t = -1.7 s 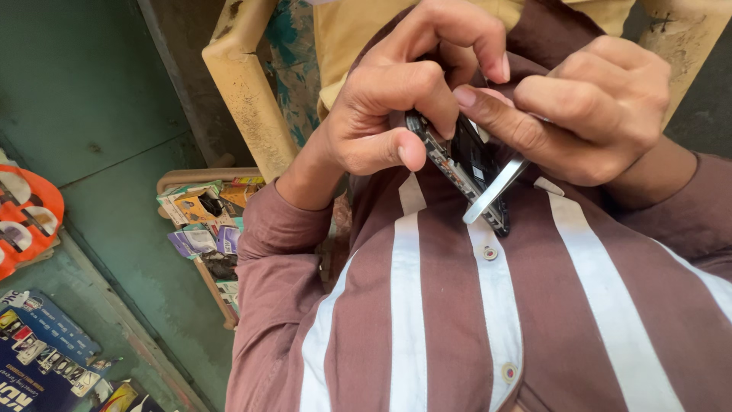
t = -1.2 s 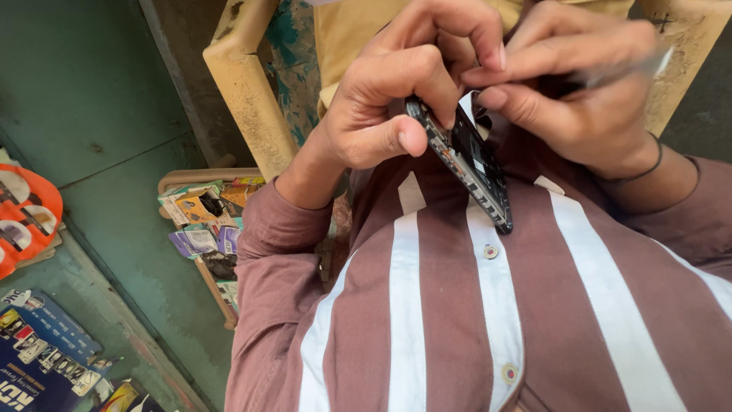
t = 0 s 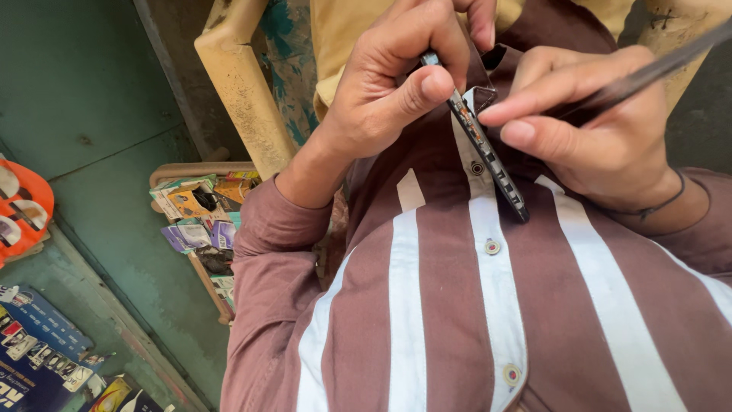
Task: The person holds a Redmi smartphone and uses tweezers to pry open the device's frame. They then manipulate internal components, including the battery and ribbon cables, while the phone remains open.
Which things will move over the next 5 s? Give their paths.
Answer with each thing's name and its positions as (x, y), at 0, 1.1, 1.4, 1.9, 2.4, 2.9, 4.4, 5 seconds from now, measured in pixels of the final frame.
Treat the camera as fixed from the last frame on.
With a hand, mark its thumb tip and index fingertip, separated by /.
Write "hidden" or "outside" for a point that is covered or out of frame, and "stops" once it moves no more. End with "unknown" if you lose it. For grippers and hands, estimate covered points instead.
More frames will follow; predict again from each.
opened black smartphone: (478, 140) (481, 136) (483, 134) (477, 128) (483, 126) (483, 126) (473, 129) (478, 134)
curved metal tweezers: (635, 80) (631, 88) (671, 43) hidden hidden hidden (688, 118) (650, 205)
left hand: (437, 88)/(453, 85) (457, 94)/(456, 83) (459, 85)/(457, 76) (451, 85)/(451, 79) (462, 89)/(463, 74) (459, 88)/(459, 80) (469, 78)/(450, 82) (489, 88)/(456, 83)
right hand: (510, 127)/(499, 112) (526, 125)/(539, 84) (573, 83)/(557, 59) (638, 46)/(617, 30) (657, 46)/(631, 36) (677, 40)/(641, 38) (597, 168)/(576, 125) (529, 155)/(520, 131)

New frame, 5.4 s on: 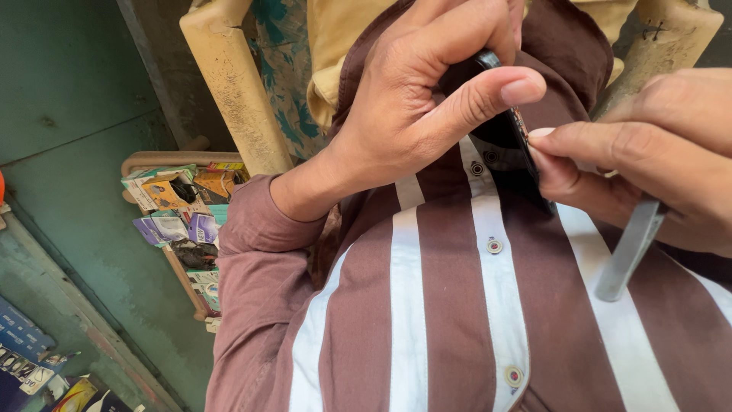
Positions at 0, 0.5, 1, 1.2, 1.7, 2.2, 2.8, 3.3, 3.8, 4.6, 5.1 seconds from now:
curved metal tweezers: (638, 235) (712, 158) (666, 209) (643, 203) (662, 121) (631, 153) (630, 164) (629, 151) (630, 153) (628, 155) (627, 160)
left hand: (533, 92)/(489, 80) (530, 95)/(490, 82) (523, 88)/(498, 74) (523, 90)/(492, 79) (495, 89)/(481, 87) (482, 82)/(480, 79) stops
right hand: (551, 169)/(547, 141) (553, 157)/(568, 123) (534, 162)/(538, 132) (531, 157)/(544, 125) (644, 141)/(633, 113) (569, 161)/(589, 133) (629, 163)/(575, 156) (594, 155)/(572, 153) (585, 156)/(583, 145) (580, 160)/(572, 154) (581, 162)/(595, 143)

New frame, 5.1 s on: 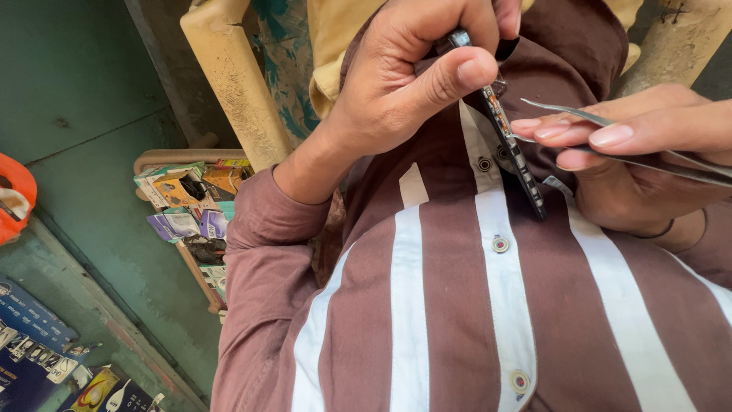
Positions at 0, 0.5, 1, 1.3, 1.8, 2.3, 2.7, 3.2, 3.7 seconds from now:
right hand: (590, 152)/(606, 131) (593, 154)/(593, 137) (614, 157)/(609, 132) (654, 155)/(613, 145) (627, 157)/(600, 141) (654, 155)/(612, 147) (663, 156)/(625, 137) (645, 152)/(603, 150) (636, 161)/(587, 151)

